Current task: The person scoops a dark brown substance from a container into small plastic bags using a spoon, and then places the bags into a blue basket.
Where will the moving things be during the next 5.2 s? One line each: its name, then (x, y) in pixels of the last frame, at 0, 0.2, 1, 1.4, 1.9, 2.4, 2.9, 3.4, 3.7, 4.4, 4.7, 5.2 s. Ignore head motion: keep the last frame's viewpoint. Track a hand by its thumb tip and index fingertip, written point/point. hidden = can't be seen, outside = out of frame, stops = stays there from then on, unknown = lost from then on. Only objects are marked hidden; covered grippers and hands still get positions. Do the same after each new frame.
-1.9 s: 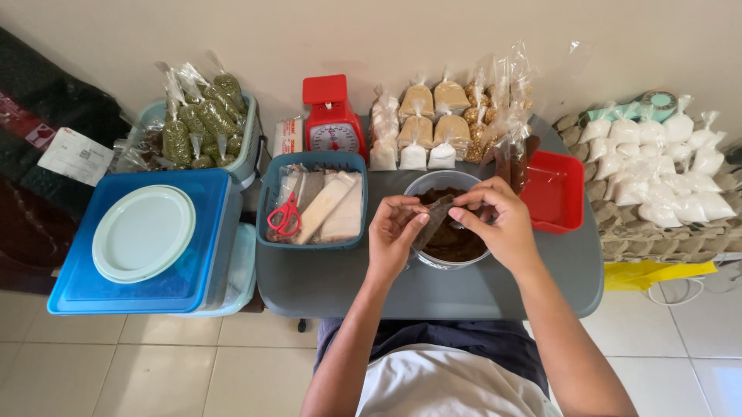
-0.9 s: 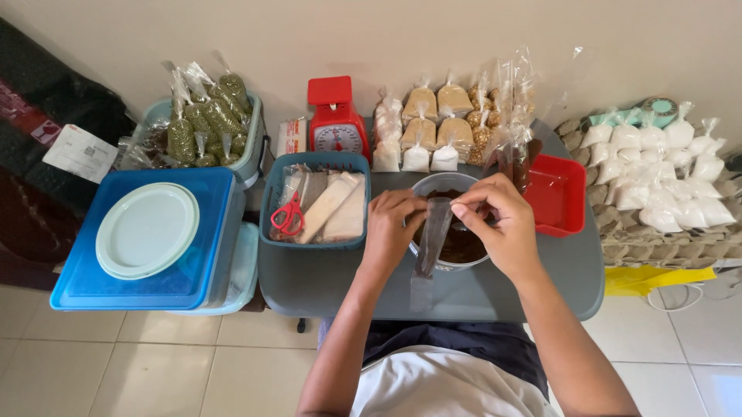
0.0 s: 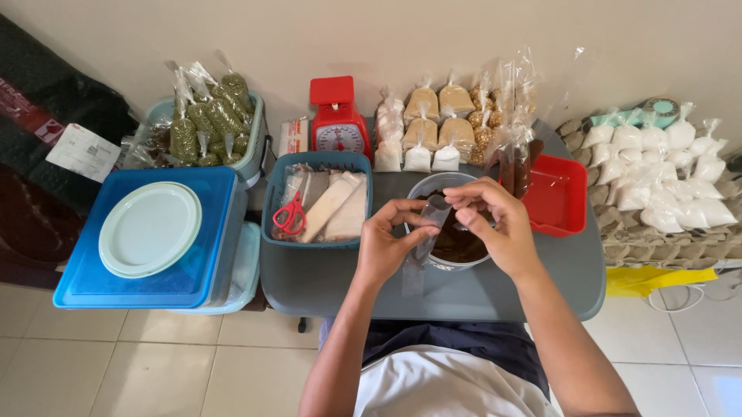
narrow clear plastic bag: (423, 237) (419, 237) (404, 227) (404, 228) (406, 225) (405, 223) (396, 223) (388, 222) (390, 233) (423, 232) stops
left hand: (440, 233)/(429, 204) (437, 233)/(426, 202) (407, 236)/(395, 218) (407, 239)/(397, 210) (407, 240)/(398, 219) (411, 249)/(401, 212) (410, 258)/(390, 210) (395, 251)/(387, 221) (391, 246)/(391, 216) (437, 223)/(421, 213) stops
right hand: (454, 210)/(447, 196) (441, 209)/(441, 201) (420, 198)/(419, 195) (415, 199)/(415, 197) (416, 197)/(414, 195) (414, 186)/(416, 186) (407, 199)/(408, 199) (401, 202)/(400, 202) (427, 206)/(428, 205) (445, 220)/(450, 206) (505, 209)/(516, 195) (485, 227)/(488, 221)

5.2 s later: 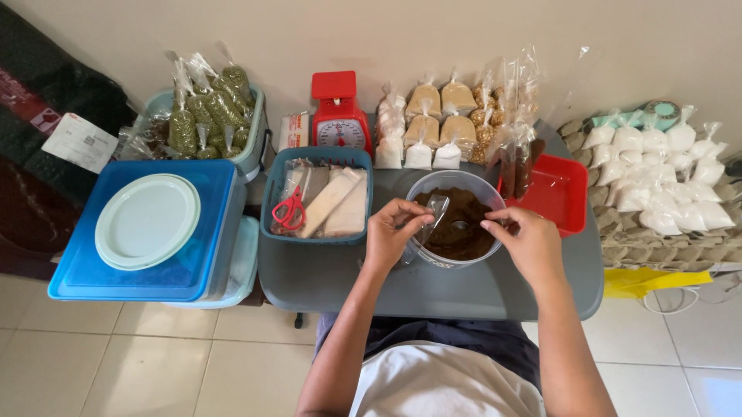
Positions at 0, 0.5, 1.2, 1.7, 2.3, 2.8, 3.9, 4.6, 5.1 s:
metal spoon: (480, 224) (479, 218) (469, 212) (467, 227) (460, 226) (471, 219) (495, 195) stops
right hand: (486, 226)/(489, 220) (485, 211)/(483, 212) (473, 206)/(474, 208) (473, 220)/(470, 220) (464, 214)/(459, 219) (494, 208)/(481, 209) (533, 161)/(513, 176) (528, 160)/(512, 174) (526, 159)/(510, 173)

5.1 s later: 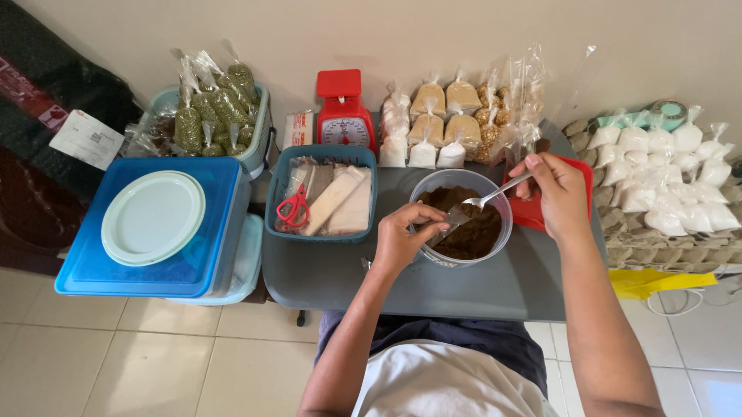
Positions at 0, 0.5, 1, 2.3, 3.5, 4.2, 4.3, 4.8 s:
narrow clear plastic bag: (438, 232) (440, 231) (444, 225) (446, 227) (434, 218) stops
metal spoon: (499, 191) (493, 193) (506, 192) (497, 193) (478, 192) (497, 206) (485, 213) (477, 219)
left hand: (447, 224)/(441, 219) (452, 223)/(446, 217) (454, 213)/(454, 206) (456, 218)/(455, 212) (437, 207)/(436, 203) stops
right hand: (531, 156)/(515, 171) (522, 159)/(508, 174) (540, 160)/(522, 174) (530, 158)/(512, 173) (492, 189)/(482, 193) (522, 193)/(508, 198) (500, 202)/(491, 205) (481, 214)/(477, 220)

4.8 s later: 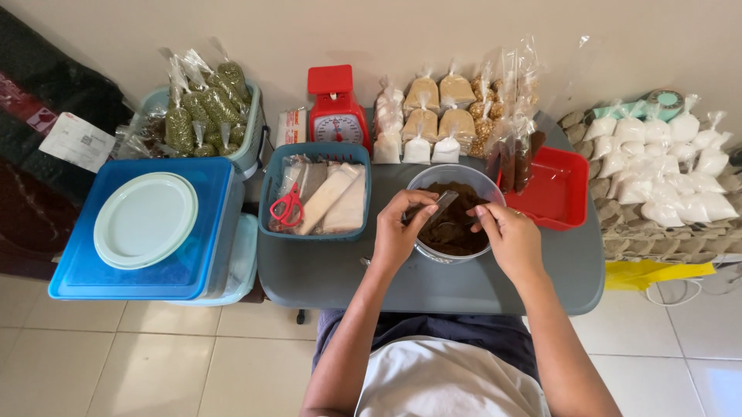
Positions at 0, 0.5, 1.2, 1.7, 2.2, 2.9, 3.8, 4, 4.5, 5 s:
metal spoon: (473, 215) (484, 214) (508, 181) (503, 186) (496, 179) (488, 173) (479, 181) (477, 181) (478, 182) (482, 186)
right hand: (477, 210)/(473, 216) (519, 193)/(501, 202) (557, 149)/(535, 161) (542, 148)/(523, 164) (531, 142)/(513, 158) (523, 136)/(505, 150) (507, 143)/(492, 164) (503, 142)/(490, 164) (499, 145)/(489, 168) (494, 159)/(486, 176)

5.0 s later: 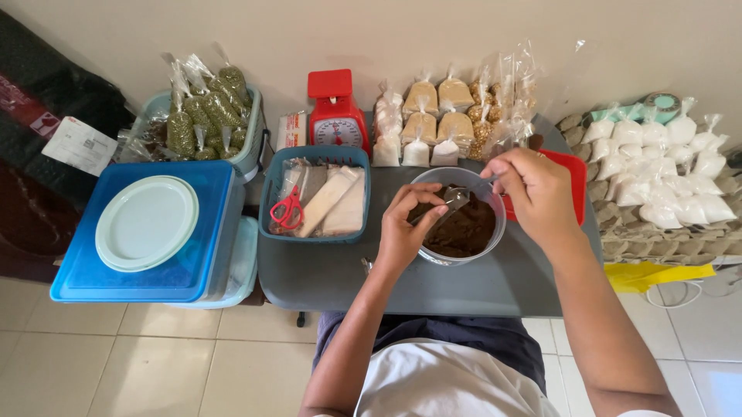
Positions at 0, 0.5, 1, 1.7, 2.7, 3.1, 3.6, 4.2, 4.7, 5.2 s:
narrow clear plastic bag: (442, 215) (442, 216) (440, 216) (436, 216) (437, 213) (397, 213) (388, 214) (370, 203) (424, 216) (423, 217)
metal spoon: (481, 188) (481, 191) (480, 196) (478, 195) (494, 183) (506, 188) (504, 197) (492, 208) (478, 216) (469, 223)
left hand: (445, 205)/(442, 202) (451, 206)/(446, 204) (437, 208)/(436, 208) (436, 203)/(437, 204) (438, 200)/(437, 201) (393, 190)/(396, 188) (383, 196)/(383, 195) (368, 191)/(365, 192) (432, 205)/(431, 204) (431, 205)/(429, 206)
right hand: (493, 160)/(485, 177) (497, 177)/(487, 188) (505, 194)/(490, 200) (501, 205)/(490, 204) (552, 181)/(525, 186) (569, 172)/(538, 182) (553, 184)/(528, 192) (524, 189)/(507, 197) (488, 205)/(485, 212) (477, 210)/(472, 217)

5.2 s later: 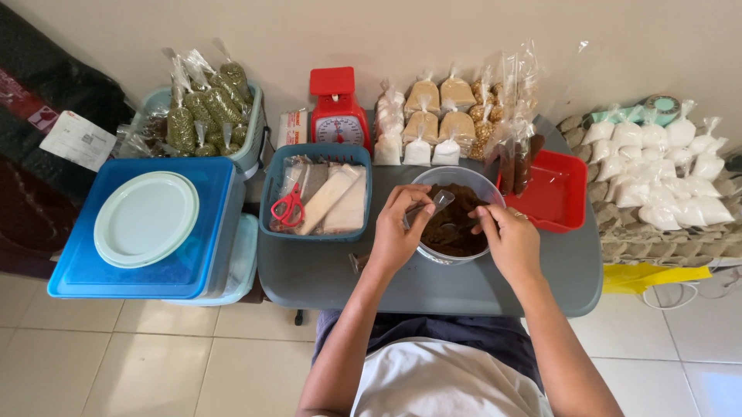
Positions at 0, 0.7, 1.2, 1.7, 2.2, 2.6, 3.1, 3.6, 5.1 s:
narrow clear plastic bag: (424, 217) (426, 218) (425, 222) (425, 223) (426, 222) (423, 223) (420, 219) (420, 216) (392, 209)
metal spoon: (470, 224) (510, 204) (501, 185) (493, 184) (479, 188) (476, 194) (469, 196) (464, 195) (499, 190)
left hand: (432, 205)/(430, 206) (434, 208)/(432, 208) (438, 213)/(436, 212) (441, 214)/(439, 213) (442, 214)/(439, 212) (440, 212)/(438, 212) (437, 209)/(436, 208) (428, 209)/(428, 206) (382, 193)/(386, 191)
right hand: (477, 210)/(473, 218) (561, 183)/(537, 192) (545, 149)/(522, 168) (529, 146)/(509, 165) (509, 150)/(493, 170) (496, 160)/(485, 182) (482, 185)/(476, 197) (484, 206)/(475, 207) (558, 179)/(527, 189)

